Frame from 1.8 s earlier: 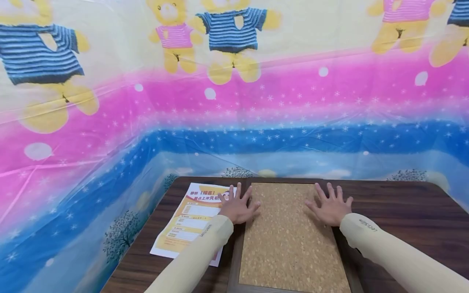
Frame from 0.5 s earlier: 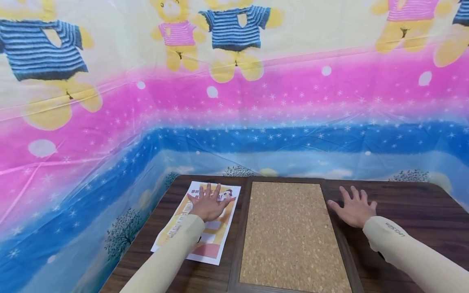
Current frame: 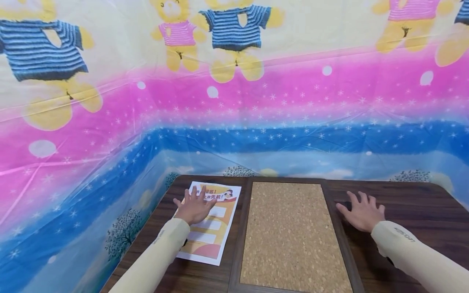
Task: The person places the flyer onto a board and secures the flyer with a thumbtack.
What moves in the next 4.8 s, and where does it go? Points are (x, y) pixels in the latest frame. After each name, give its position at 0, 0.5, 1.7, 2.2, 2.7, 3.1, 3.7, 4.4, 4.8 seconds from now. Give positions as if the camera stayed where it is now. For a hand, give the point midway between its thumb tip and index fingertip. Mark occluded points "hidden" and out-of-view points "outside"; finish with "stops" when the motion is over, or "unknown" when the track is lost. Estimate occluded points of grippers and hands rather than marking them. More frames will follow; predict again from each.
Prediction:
left hand: (207, 190) (192, 194) (173, 217) (174, 218) (173, 219) stops
right hand: (332, 196) (335, 202) (345, 216) (348, 218) stops

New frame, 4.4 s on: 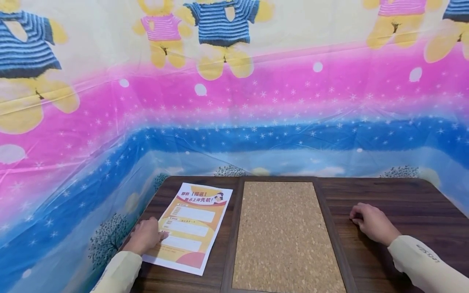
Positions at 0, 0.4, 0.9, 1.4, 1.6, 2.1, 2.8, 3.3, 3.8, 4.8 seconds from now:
orange and white printed flyer: (188, 225) (186, 224) (185, 222) (183, 224) (184, 223) (183, 217) (187, 210) (206, 209) (227, 212) (257, 228)
left hand: (161, 226) (160, 225) (160, 225) (151, 223) (151, 220) (146, 215) (149, 208) (166, 205) (188, 204) (220, 219)
right hand: (342, 217) (342, 218) (342, 217) (342, 217) (342, 217) (343, 217) (343, 214) (340, 205) (341, 198) (340, 199)

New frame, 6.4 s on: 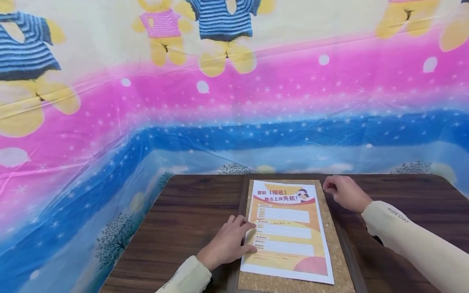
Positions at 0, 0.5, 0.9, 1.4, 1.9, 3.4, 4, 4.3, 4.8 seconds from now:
small thumbtack: hidden (312, 187) (302, 186) (297, 184) (293, 183) stops
left hand: (252, 234) (258, 241) (261, 242) stops
right hand: (317, 189) (304, 187) (297, 188) (291, 185) (286, 182) stops

